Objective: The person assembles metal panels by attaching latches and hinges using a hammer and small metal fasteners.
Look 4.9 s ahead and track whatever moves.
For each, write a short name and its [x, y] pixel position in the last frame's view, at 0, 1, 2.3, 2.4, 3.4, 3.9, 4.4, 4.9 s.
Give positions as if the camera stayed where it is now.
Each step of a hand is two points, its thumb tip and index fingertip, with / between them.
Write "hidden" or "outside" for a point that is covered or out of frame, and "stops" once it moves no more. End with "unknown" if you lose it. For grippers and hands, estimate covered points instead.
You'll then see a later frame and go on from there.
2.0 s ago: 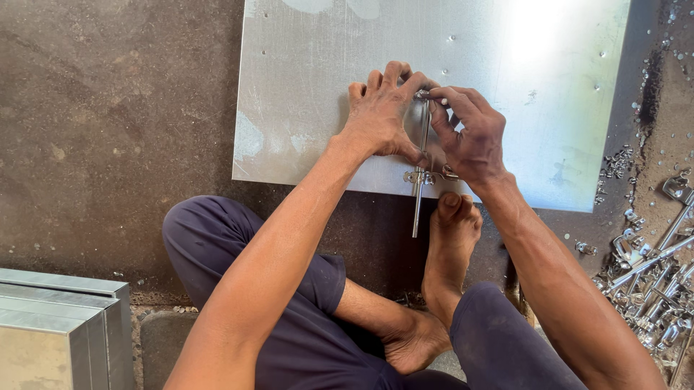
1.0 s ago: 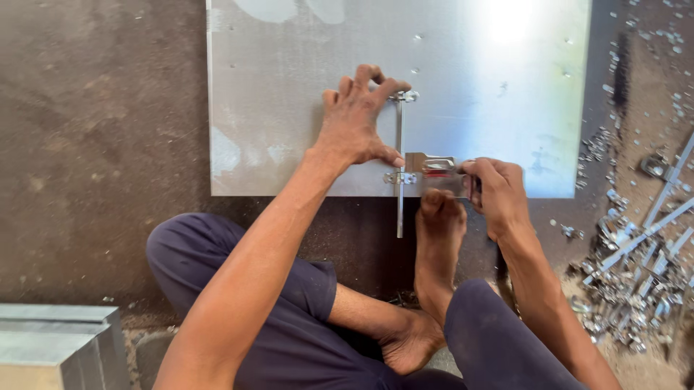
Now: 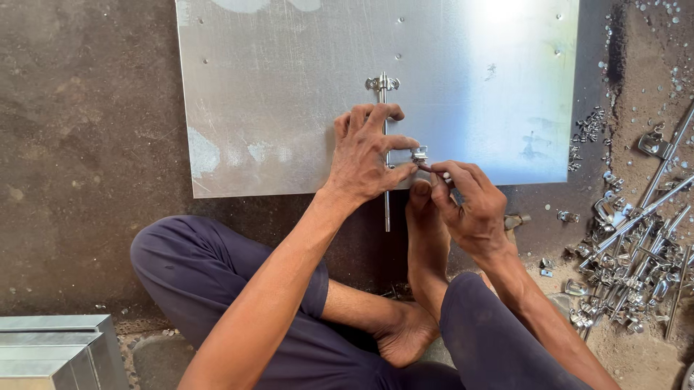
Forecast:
galvanized metal door panel: [380, 78] [380, 78] [384, 74] [389, 68] [387, 73] [393, 85] stops
sliding latch rod with hasp: [386, 152] [380, 159] [337, 227] stops
red pencil: [434, 170] [469, 205] [443, 193] stops
wooden-handled hammer: [512, 236] [512, 236] [512, 236] [512, 236] [512, 236] [503, 259] [519, 254] [483, 224]
small shiny guide bracket: [383, 83] [391, 82] [379, 200] [379, 200] [379, 200] [379, 200] [379, 200] hidden
small square latch staple plate: [420, 155] [476, 184] stops
left hand: [415, 174]/[414, 152] [388, 121]/[384, 76] [299, 174]/[314, 184] [298, 166]/[311, 178] [324, 197]/[332, 203] [368, 288]/[367, 279] [357, 277]/[363, 266] [391, 164]/[391, 153]
right hand: [434, 177]/[436, 164] [462, 211]/[473, 190] [527, 168]/[518, 178] [545, 161]/[535, 173] [520, 175]/[515, 179] [382, 201]/[389, 206] [378, 201]/[387, 206] [505, 291]/[505, 267]

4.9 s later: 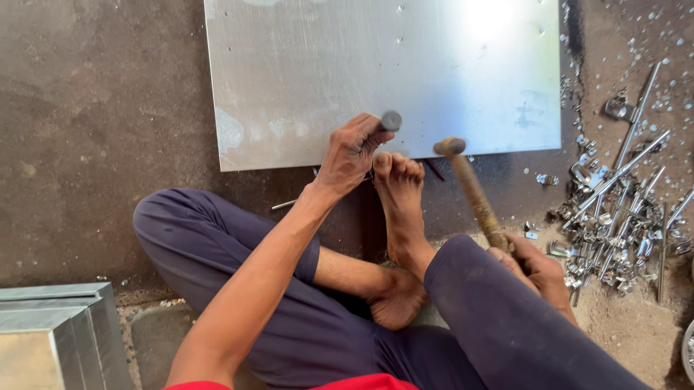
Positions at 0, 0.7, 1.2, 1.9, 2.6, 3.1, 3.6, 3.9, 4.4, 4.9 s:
wooden-handled hammer: [475, 195] [444, 170] [479, 173] [556, 187] [469, 161] [629, 176] [493, 163] [506, 168] [517, 174] [582, 89]
steel punch: [389, 124] [388, 129] [391, 114] [408, 122] [388, 71] [432, 100] [430, 103] [435, 114] [432, 109] [190, 96]
left hand: [388, 134]/[388, 122] [387, 134]/[391, 122] [383, 132]/[389, 124] [403, 132]/[406, 123] [404, 90]/[406, 82] [425, 115]/[429, 101] [424, 115]/[433, 105] [428, 130]/[436, 114] [425, 127]/[432, 117] [205, 89]/[206, 95]
right hand: [497, 254]/[496, 233] [497, 228]/[491, 215] [500, 228]/[496, 209] [531, 234]/[522, 226] [488, 211]/[484, 211] [570, 218]/[550, 218] [523, 216]/[516, 230] [538, 231]/[531, 242] [534, 230]/[525, 230] [529, 143]/[548, 152]

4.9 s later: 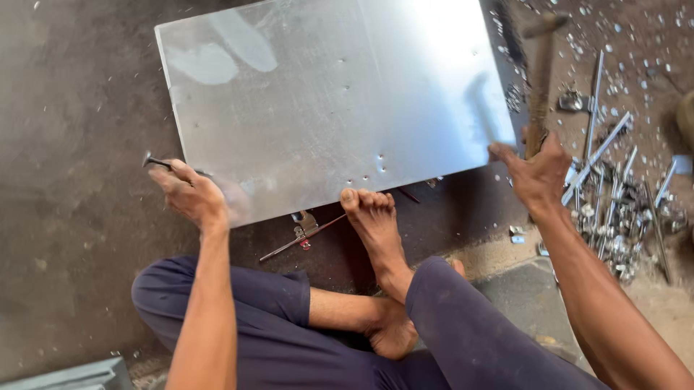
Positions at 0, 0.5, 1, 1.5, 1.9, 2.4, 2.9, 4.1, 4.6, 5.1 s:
sliding latch rod with hasp: [307, 235] [307, 235] hidden hidden hidden hidden hidden [324, 225] [298, 228] [285, 239]
wooden-handled hammer: [540, 87] [473, 146] [378, 159] [433, 119] [396, 136] [427, 169] [457, 201] [462, 264] stops
steel punch: [168, 166] [185, 163] [313, 97] [339, 104] [337, 107] [363, 94] [302, 108] [375, 288] stops
small shiny guide bracket: [303, 237] [303, 237] [303, 237] [303, 237] [303, 237] [303, 237] [303, 237] [309, 234] [255, 243] [242, 230]
left hand: [179, 157]/[183, 160] [199, 160]/[204, 152] [317, 108]/[315, 100] [335, 117]/[332, 107] [334, 113]/[336, 106] [357, 111]/[355, 101] [316, 125]/[321, 124] [314, 260]/[314, 227] [256, 251]/[257, 223] [249, 243]/[245, 229]
right hand: [498, 148]/[520, 152] [482, 196]/[487, 190] [407, 197]/[412, 182] [421, 180]/[421, 173] [430, 187]/[433, 179] [457, 182]/[456, 160] [400, 214]/[396, 192] [510, 152]/[516, 150] [509, 142]/[513, 136] [506, 148]/[513, 150]

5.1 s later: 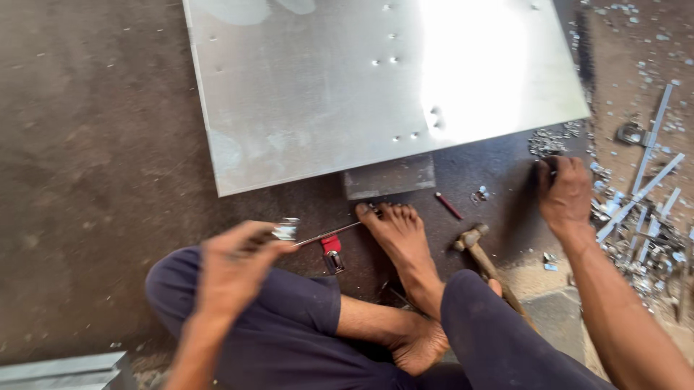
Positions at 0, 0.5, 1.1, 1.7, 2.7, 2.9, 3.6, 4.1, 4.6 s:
galvanized metal door panel: [380, 56] [380, 56] [380, 56] [380, 56] [378, 53] [582, 4] [362, 99] [357, 55] [335, 66]
small shiny guide bracket: [285, 230] [430, 186] [424, 192] [433, 187] [422, 152] hidden hidden hidden hidden
left hand: [288, 242]/[283, 228] [427, 200]/[427, 183] [421, 208]/[422, 197] [416, 197]/[421, 183] [274, 204]/[258, 178] [410, 262]/[408, 201] [357, 196]/[355, 183] [365, 132]/[367, 129] [353, 150]/[354, 151]
right hand: [546, 164]/[553, 167] [454, 203]/[455, 198] [447, 202]/[444, 194] [444, 180]/[442, 165] [410, 159]/[414, 136] [542, 90]/[597, 87] [450, 180]/[416, 172] [391, 209]/[413, 145] [435, 154]/[434, 154]

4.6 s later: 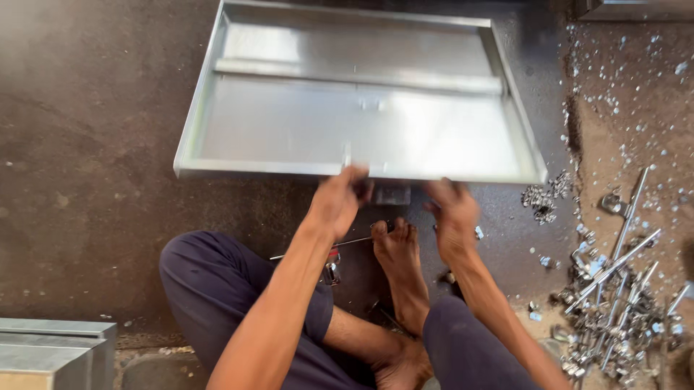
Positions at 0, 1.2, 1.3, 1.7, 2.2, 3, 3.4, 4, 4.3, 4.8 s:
galvanized metal door panel: [363, 97] [354, 110] [361, 109] [364, 117] [370, 123] [392, 107] [392, 107] [410, 124] stops
wooden-handled hammer: hidden [470, 302] [477, 300] [429, 216] [420, 214] [486, 165] [496, 133] [458, 217] [471, 214] [460, 216]
left hand: [366, 168]/[367, 171] [364, 206]/[355, 187] [365, 206]/[354, 183] [366, 204]/[355, 182] [368, 205]/[359, 186] [363, 186]/[358, 175] [384, 184]/[382, 189] [380, 201]/[365, 178] [381, 202]/[365, 177] [380, 200]/[359, 172]
right hand: [434, 182]/[433, 185] [387, 216]/[396, 236] [402, 222]/[405, 240] [453, 268]/[446, 271] [452, 253]/[451, 269] [475, 223]/[473, 234] [456, 192]/[471, 193] [467, 275]/[457, 277] [470, 271]/[460, 270] [467, 268]/[468, 276]

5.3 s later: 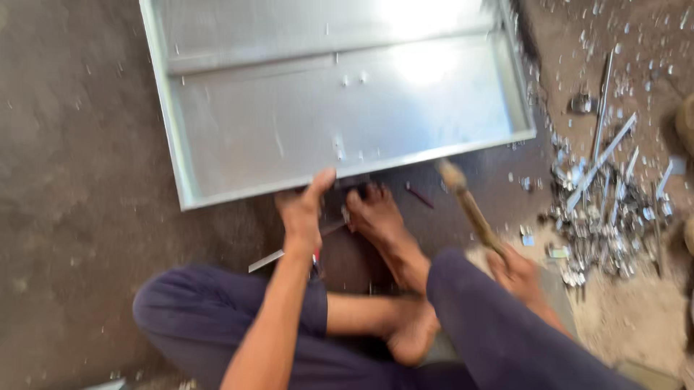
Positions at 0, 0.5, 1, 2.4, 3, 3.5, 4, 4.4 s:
galvanized metal door panel: [342, 76] [338, 76] [338, 76] [344, 67] [293, 18] [268, 5] [359, 98] [351, 76]
wooden-handled hammer: [475, 214] [498, 227] stops
small square latch staple plate: [461, 177] [472, 178] [432, 187] [394, 193] outside outside hidden hidden
left hand: [329, 168]/[315, 164] [473, 186]/[484, 173] [436, 193]/[430, 182] [358, 179]/[355, 157] outside outside [356, 234]/[348, 211] [331, 167]/[330, 156]
right hand: [492, 237]/[502, 234] [530, 172]/[529, 164] [510, 130]/[515, 130] [409, 196]/[403, 182] [336, 9]/outside outside [390, 164]/[390, 163] [371, 157]/[375, 158]

